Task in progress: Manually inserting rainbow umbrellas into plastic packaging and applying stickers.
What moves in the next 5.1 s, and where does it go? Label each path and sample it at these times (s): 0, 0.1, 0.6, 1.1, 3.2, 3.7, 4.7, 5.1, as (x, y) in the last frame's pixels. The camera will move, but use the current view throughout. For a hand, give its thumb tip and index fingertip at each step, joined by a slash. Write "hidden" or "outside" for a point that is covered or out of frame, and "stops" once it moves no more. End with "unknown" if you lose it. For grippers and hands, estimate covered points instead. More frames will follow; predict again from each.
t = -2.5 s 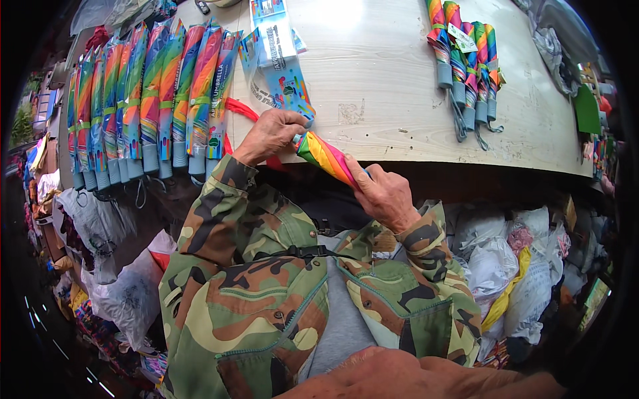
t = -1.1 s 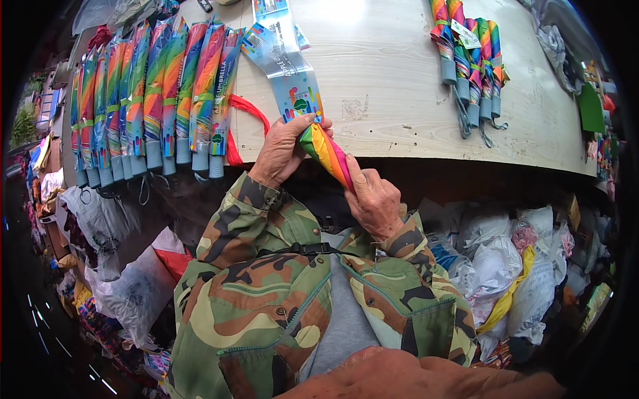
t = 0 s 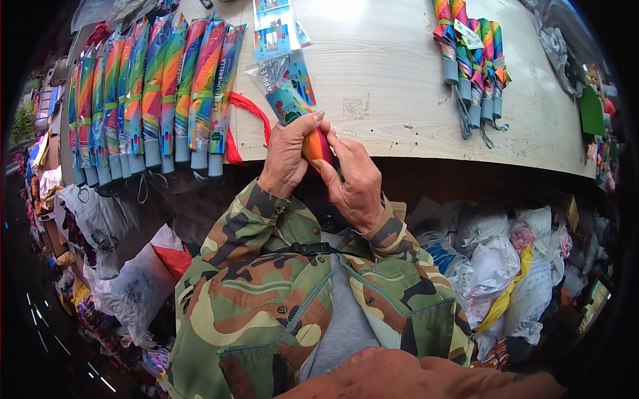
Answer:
folded rainbow umbrella: (321, 155) (313, 162) (303, 166) (297, 162) (87, 109) (108, 95) (117, 95) (117, 95)
folded rainbow umbrella: (445, 35) (445, 35) (445, 35) (445, 35) (445, 35) (442, 29) (326, 103) (374, 135)
clear printed plastic sleeve: (278, 80) (255, 81) (252, 82) (263, 88) (86, 104) (109, 90) (117, 87) (117, 87)
left hand: (316, 115)/(319, 118) (294, 107)/(300, 113) (280, 122)/(294, 118) (296, 129)/(303, 122) (112, 136)/(101, 155) (108, 138)/(89, 144) (335, 139)/(343, 138) (348, 184)/(340, 161)
right hand: (325, 165)/(332, 145) (345, 166)/(356, 151) (330, 149)/(313, 157) (312, 162)/(312, 153) (425, 97)/(444, 91) (429, 74)/(448, 72) (322, 201)/(316, 174) (405, 74)/(394, 58)

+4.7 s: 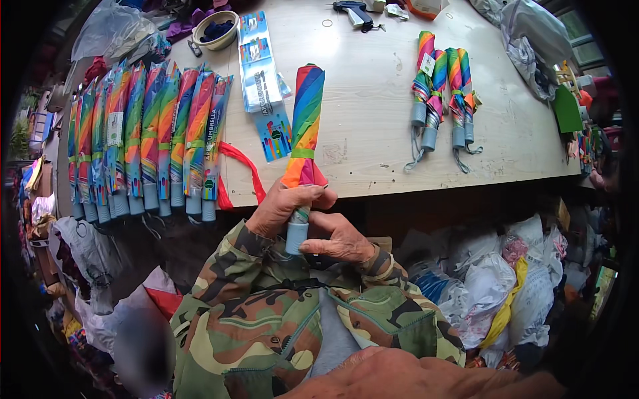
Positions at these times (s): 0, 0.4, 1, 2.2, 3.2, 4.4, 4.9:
folded rainbow umbrella: (303, 155) (347, 179) (343, 169) (345, 198) (341, 189) (340, 186) (319, 201)
clear printed plastic sleeve: (266, 104) (266, 104) (266, 104) (264, 103) (276, 116) (276, 106) (271, 107)
left hand: (314, 184)/(322, 182) (330, 224)/(322, 203) (333, 224)/(321, 204) (276, 158)/(273, 151) (293, 153)/(292, 158) (298, 139)/(289, 144) (285, 140)/(311, 138)
right hand: (307, 241)/(299, 218) (374, 119)/(364, 103) (333, 137)/(336, 134) (341, 218)/(347, 201) (343, 204)/(349, 167) (354, 200)/(338, 176) (326, 217)/(326, 188)

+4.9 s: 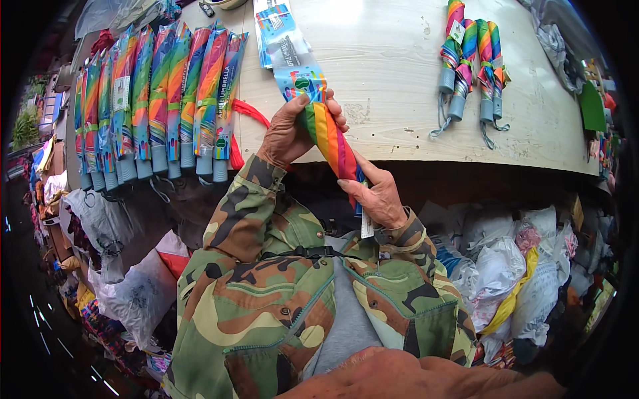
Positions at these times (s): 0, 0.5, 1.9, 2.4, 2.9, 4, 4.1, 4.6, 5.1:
folded rainbow umbrella: (341, 162) (330, 174) (333, 165) (315, 157) (295, 156) (211, 87) (162, 92) (100, 116) (107, 112)
folded rainbow umbrella: (463, 72) (463, 72) (463, 72) (463, 72) (463, 72) (463, 72) (463, 72) (463, 72) (451, 89)
clear printed plastic sleeve: (292, 60) (284, 84) (330, 97) (294, 89) (260, 91) (203, 71) (158, 74) (100, 108) (107, 105)
left hand: (306, 96)/(334, 96) (274, 107)/(317, 86) (332, 191)/(300, 135) (317, 157)/(320, 134) (295, 140)/(315, 135) (287, 144)/(293, 146) (222, 128)/(231, 135) (122, 141)/(108, 155) (276, 149)/(265, 130)
right hand: (346, 180)/(348, 150) (336, 182)/(322, 176) (351, 143)/(324, 152) (315, 179)/(332, 152) (303, 181)/(312, 156) (285, 180)/(311, 128) (304, 162)/(329, 122) (443, 97)/(461, 89) (440, 119)/(430, 111)

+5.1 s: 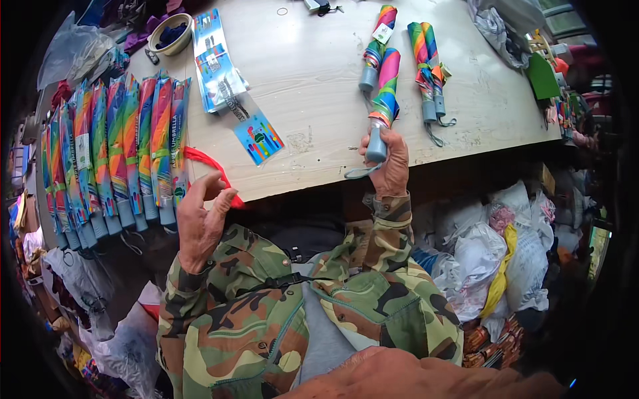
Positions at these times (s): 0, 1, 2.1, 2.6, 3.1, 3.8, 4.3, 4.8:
folded rainbow umbrella: (383, 106) (328, 184) (316, 193) (334, 191) (334, 191) (332, 191) (333, 191) (320, 186)
left hand: (233, 189)/(221, 171) (317, 223)/(318, 211) (269, 145)/(263, 141) (272, 154)/(270, 146) (273, 153)/(268, 151) (263, 153)/(264, 146) (269, 152)/(265, 151) (269, 149)/(268, 153)
right hand: (387, 132)/(377, 126) (360, 116)/(339, 88) (316, 211)/(323, 190) (328, 206)/(334, 184) (328, 205)/(335, 185) (325, 206)/(335, 184) (325, 206)/(335, 183) (322, 201)/(328, 164)

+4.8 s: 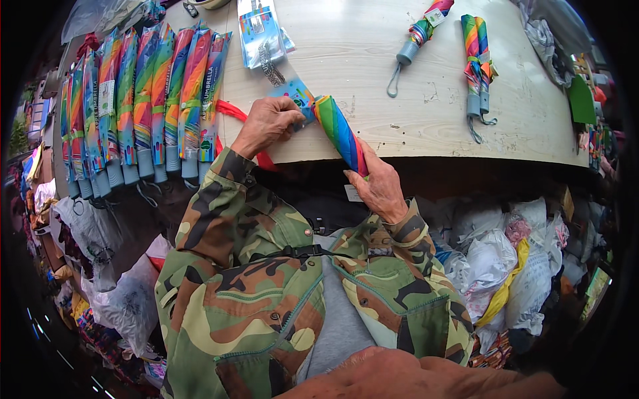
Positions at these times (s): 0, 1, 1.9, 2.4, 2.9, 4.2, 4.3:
folded rainbow umbrella: (353, 158) (357, 154) (326, 162) (318, 159) (299, 161) stops
clear printed plastic sleeve: (274, 74) (272, 77) (276, 64) (285, 81) (264, 87) (258, 99) (257, 97)
left hand: (300, 114)/(299, 118) (301, 115)/(300, 120) (298, 107)/(317, 104) (309, 118)/(316, 111) (296, 116)/(303, 125) (307, 153)/(302, 135) (309, 155)/(302, 136)
right hand: (348, 174)/(359, 138) (369, 166)/(356, 138) (325, 178)/(327, 154) (313, 161)/(307, 169) (296, 192)/(300, 157) (302, 166)/(309, 160) (299, 167)/(306, 159)

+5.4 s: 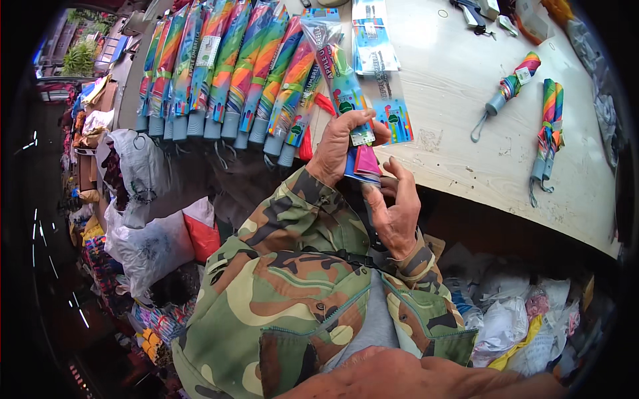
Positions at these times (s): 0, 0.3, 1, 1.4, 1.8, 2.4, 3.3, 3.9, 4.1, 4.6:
folded rainbow umbrella: (361, 145) (372, 104) (133, 77) (191, 61) stops
folded rainbow umbrella: (512, 84) (512, 84) (512, 84) (512, 84) (522, 86) (428, 139) (453, 162) (404, 184) (432, 189) (441, 196)
clear printed plastic sleeve: (339, 75) (366, 87) (137, 68) (189, 55) stops
left hand: (364, 112)/(374, 113) (403, 156)/(409, 164) (172, 94)/(155, 114) (158, 102)/(141, 102) (376, 146)/(365, 124) (413, 166)/(415, 165) (408, 203)/(395, 177) (390, 135)/(378, 141) (398, 129)/(385, 121) (390, 137)/(386, 132)
right hand: (366, 188)/(390, 160) (383, 184)/(423, 153) (492, 123)/(513, 124) (492, 97)/(510, 96) (472, 88)/(486, 86) (405, 192)/(419, 182) (437, 124)/(443, 118) (386, 207)/(400, 190) (410, 203)/(419, 195) (418, 206)/(425, 197)

